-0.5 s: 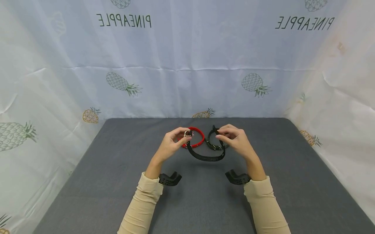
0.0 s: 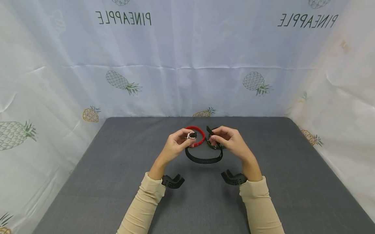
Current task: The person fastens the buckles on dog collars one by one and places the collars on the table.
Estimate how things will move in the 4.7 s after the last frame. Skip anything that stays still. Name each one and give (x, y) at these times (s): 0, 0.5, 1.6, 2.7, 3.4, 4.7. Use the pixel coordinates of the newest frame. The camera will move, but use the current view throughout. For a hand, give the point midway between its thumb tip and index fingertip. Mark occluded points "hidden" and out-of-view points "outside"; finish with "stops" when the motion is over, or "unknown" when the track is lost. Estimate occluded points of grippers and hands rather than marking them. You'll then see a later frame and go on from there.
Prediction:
left hand: (195, 139) (197, 145) (198, 149) (201, 151) (200, 145) (200, 143)
right hand: (211, 138) (208, 141) (208, 149) (202, 151) (204, 146) (200, 144)

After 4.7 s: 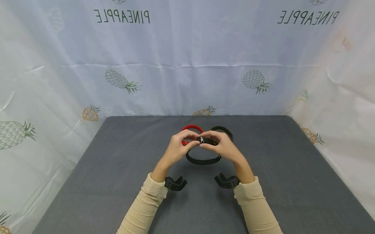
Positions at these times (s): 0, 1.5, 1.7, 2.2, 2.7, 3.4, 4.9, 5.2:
left hand: (200, 142) (185, 132) (186, 132) (187, 131) (200, 139) (200, 142) stops

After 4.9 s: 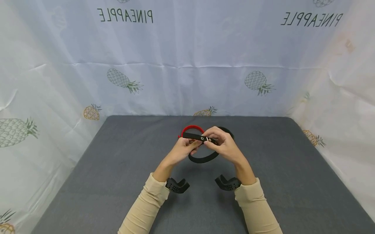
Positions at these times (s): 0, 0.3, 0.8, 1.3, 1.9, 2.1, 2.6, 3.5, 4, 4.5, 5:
right hand: (203, 141) (203, 141) (201, 142) (203, 139) (206, 137) (205, 138) (204, 138) (208, 135) (207, 131) (206, 135) (206, 139)

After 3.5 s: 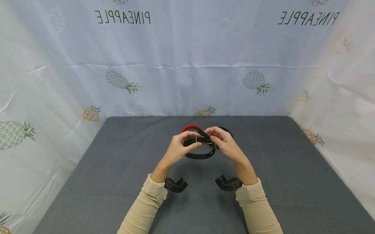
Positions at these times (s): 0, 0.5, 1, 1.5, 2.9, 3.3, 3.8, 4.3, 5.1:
black dog collar: (200, 146) (200, 144) (200, 145) (198, 146) (198, 148) (197, 148) (198, 149) (196, 147) (194, 143)
left hand: (201, 141) (201, 140) (202, 142) (200, 142) (201, 145) (200, 142) (201, 145) (198, 139) (191, 134)
right hand: (207, 135) (205, 131) (205, 135) (204, 139) (203, 142) (201, 142) (202, 146) (203, 140) (206, 139)

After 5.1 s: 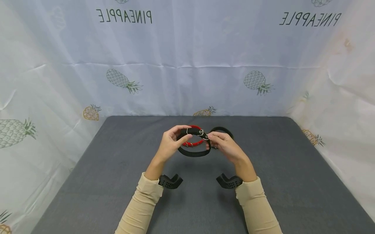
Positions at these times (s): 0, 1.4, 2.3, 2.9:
black dog collar: (194, 142) (222, 127) (247, 132) (248, 135)
left hand: (191, 133) (179, 128) stops
right hand: (206, 139) (233, 131) (252, 140) (254, 144)

